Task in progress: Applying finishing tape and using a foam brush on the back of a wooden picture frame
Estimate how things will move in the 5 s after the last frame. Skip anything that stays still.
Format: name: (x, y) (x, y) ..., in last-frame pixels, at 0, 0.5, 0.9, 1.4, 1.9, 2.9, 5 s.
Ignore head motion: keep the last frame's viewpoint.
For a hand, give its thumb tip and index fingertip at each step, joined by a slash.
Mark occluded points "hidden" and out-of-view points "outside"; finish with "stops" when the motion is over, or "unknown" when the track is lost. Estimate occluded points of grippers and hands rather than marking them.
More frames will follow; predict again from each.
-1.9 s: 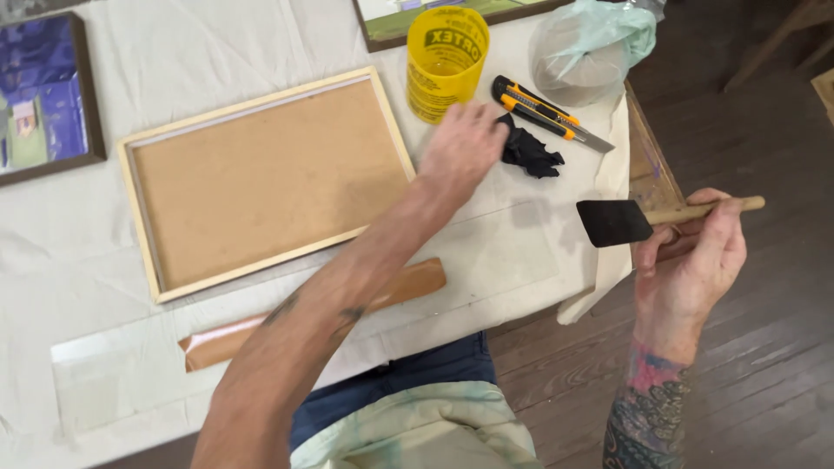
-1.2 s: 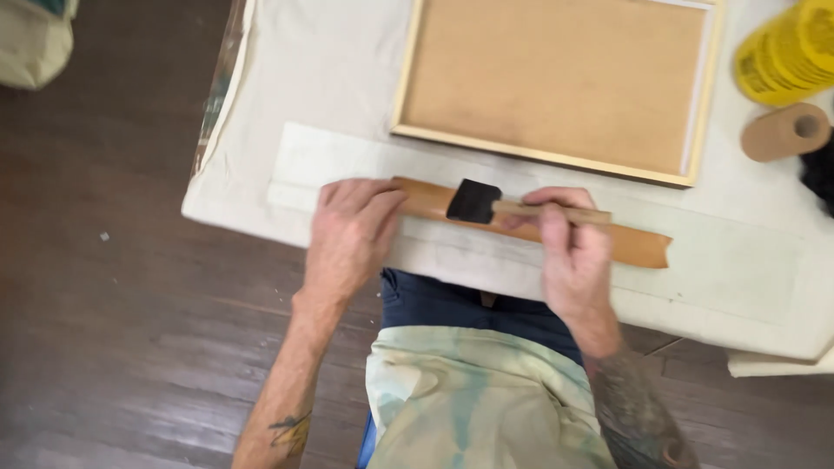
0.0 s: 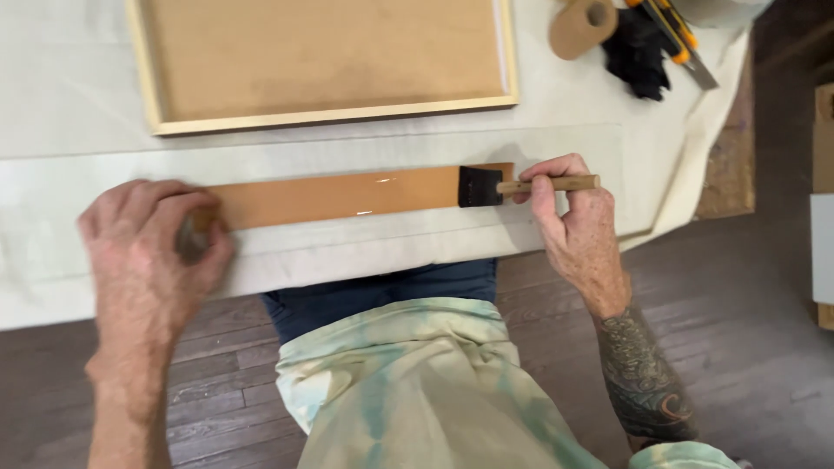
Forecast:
black foam brush with wooden handle: (517, 186) (551, 179) (286, 188) (572, 176) (535, 190) (193, 208) outside
strip of brown paper tape: (352, 195) (368, 192) (336, 192) (356, 196) (342, 199) (386, 180) (338, 190)
left hand: (226, 229)/(210, 198) (209, 230)/(204, 206) (206, 230)/(200, 206) (209, 227)/(209, 204) (217, 232)/(214, 208) (450, 243)/(399, 208) (406, 215)/(393, 164)
right hand: (537, 175)/(524, 182) (588, 162)/(566, 169) (275, 188)/(269, 189) (592, 163)/(579, 168) (552, 185)/(539, 178) (153, 239)/(177, 203) outside

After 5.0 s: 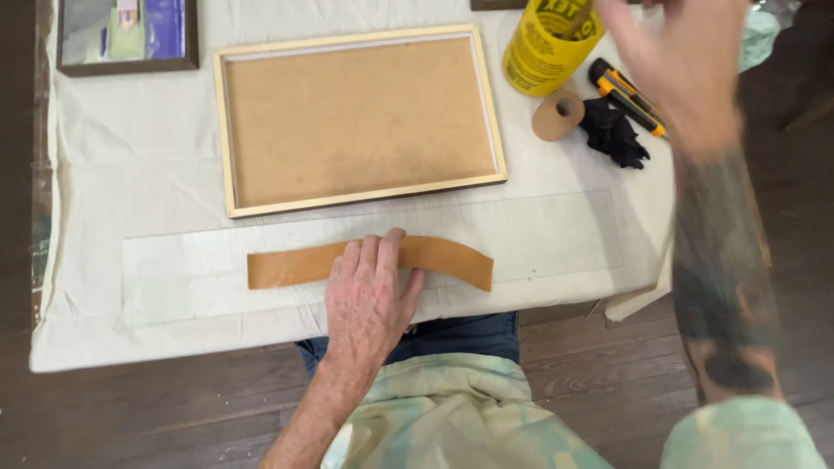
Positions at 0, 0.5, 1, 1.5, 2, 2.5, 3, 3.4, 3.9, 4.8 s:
strip of brown paper tape: (371, 254) (388, 249) (356, 254) (358, 223) (368, 181) (362, 189) (364, 191) (368, 191) (366, 191) (360, 194)
left hand: (418, 271)/(402, 230) (414, 260)/(389, 228) (345, 271)/(305, 226) (260, 287)/(231, 236) (259, 200)/(251, 156) (254, 204)/(252, 160) stops
right hand: (583, 51)/(638, 33) (480, 273)/(498, 247) (458, 249)/(462, 230) (449, 188)/(457, 169) (495, 165)/(518, 167) (486, 181)/(485, 177) (489, 183)/(500, 182) (488, 182)/(499, 182) (488, 184)/(506, 181) (522, 171)/(532, 162)

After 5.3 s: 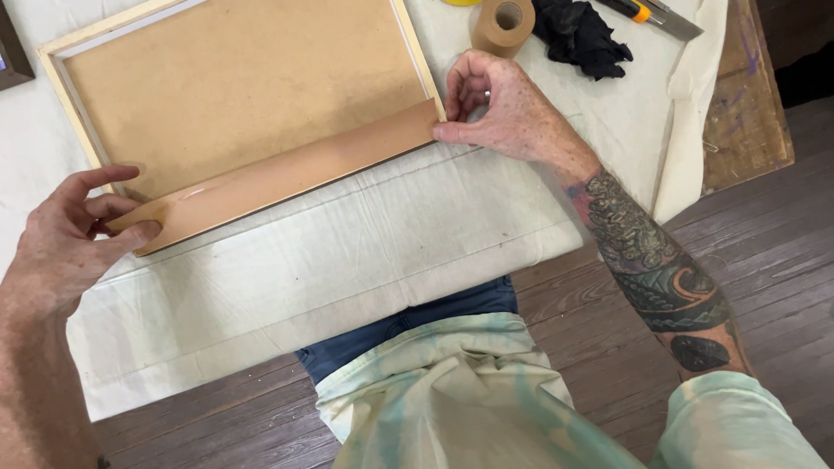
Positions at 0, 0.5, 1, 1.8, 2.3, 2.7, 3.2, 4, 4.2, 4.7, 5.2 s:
strip of brown paper tape: (283, 176) (284, 178) (283, 176) (287, 175) (285, 177) (305, 168) (318, 160) (306, 172) stops
left hand: (153, 229)/(137, 174) (154, 232)/(134, 175) (153, 232)/(136, 175) (159, 224)/(145, 171) (159, 229)/(144, 177) (155, 228)/(136, 179) (150, 236)/(136, 180) (143, 240)/(132, 189) (144, 239)/(130, 190) (139, 242)/(129, 193) (160, 247)/(134, 188)
right hand: (433, 134)/(453, 104) (444, 113)/(464, 97) (443, 117)/(465, 104) (436, 125)/(459, 101) (434, 129)/(457, 106) (461, 116)/(482, 95) (499, 96)/(516, 78) (474, 118)/(492, 83) (474, 118)/(491, 84) (472, 119)/(491, 86) (463, 124)/(482, 96)

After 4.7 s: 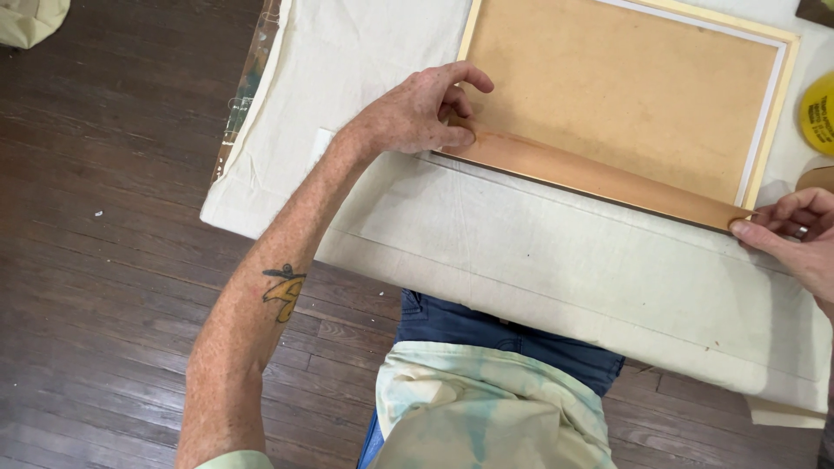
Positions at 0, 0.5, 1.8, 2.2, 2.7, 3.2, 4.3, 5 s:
strip of brown paper tape: (590, 176) (601, 177) (621, 162) (621, 156) (620, 156) (627, 166) (612, 152) (635, 159)
left hand: (460, 139)/(486, 99) (464, 153)/(489, 98) (500, 193)/(501, 166) (514, 190)/(521, 167) (464, 173)/(470, 150) (455, 162)/(467, 152) (525, 160)/(508, 176) (484, 169)/(496, 150)
right hand: (737, 228)/(782, 215) (734, 227)/(774, 218) (625, 238)/(631, 221) (550, 208)/(544, 187) (578, 219)/(582, 199) (633, 237)/(641, 210) (559, 178)/(554, 185) (542, 209)/(550, 176)

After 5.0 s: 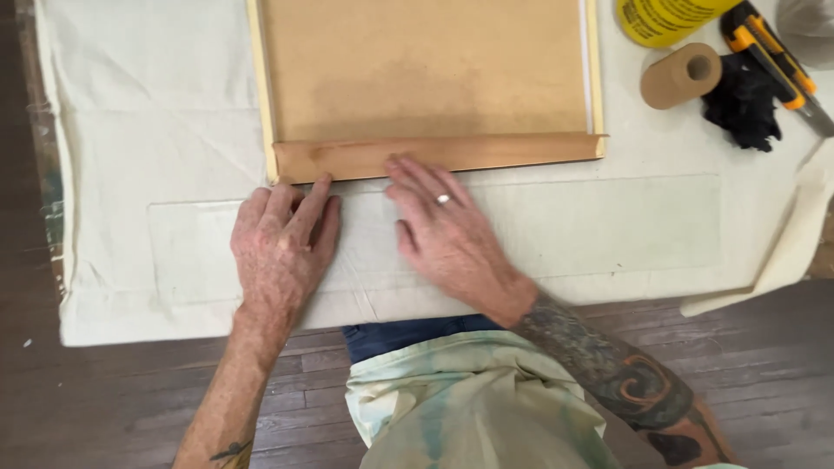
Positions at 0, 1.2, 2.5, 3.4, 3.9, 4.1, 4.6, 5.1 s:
strip of brown paper tape: (439, 154) (409, 191) (421, 161) (422, 156) (432, 150) stops
left hand: (329, 198)/(329, 178) outside/(811, 371) (272, 199)/(260, 188) (270, 192)/(258, 195) (271, 196)/(256, 196) (271, 194)/(255, 202) (259, 192)/(258, 199) (277, 195)/(269, 188)

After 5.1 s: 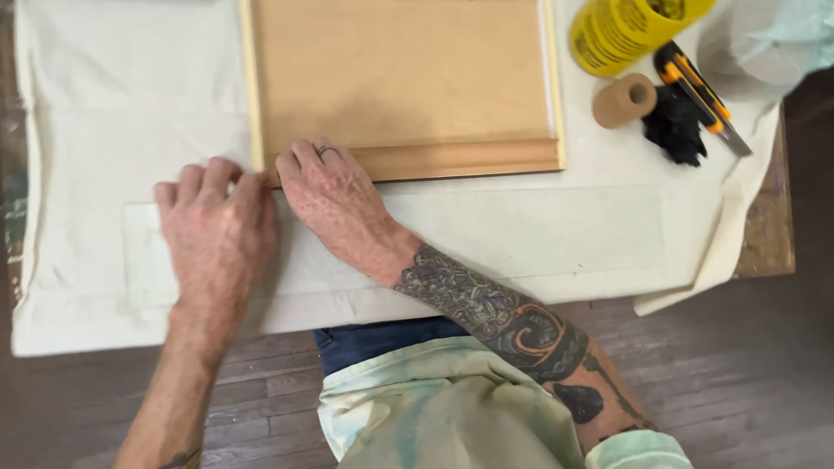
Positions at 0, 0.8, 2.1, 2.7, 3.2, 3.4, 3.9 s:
strip of brown paper tape: (414, 162) (407, 170) (429, 168) (403, 176) (359, 169) (435, 170) (448, 172)
left hand: (266, 193)/(258, 185) (282, 192)/(260, 197) (278, 187)/(257, 192) (279, 191)/(260, 190) (270, 191)/(246, 198) (266, 191)/(244, 200) (271, 198)/(259, 188)
right hand: (304, 175)/(293, 177) (540, 180)/(547, 162) (380, 174)/(359, 173) (544, 184)/(538, 165) (373, 186)/(363, 174) (312, 200)/(308, 183) (360, 194)/(349, 177)

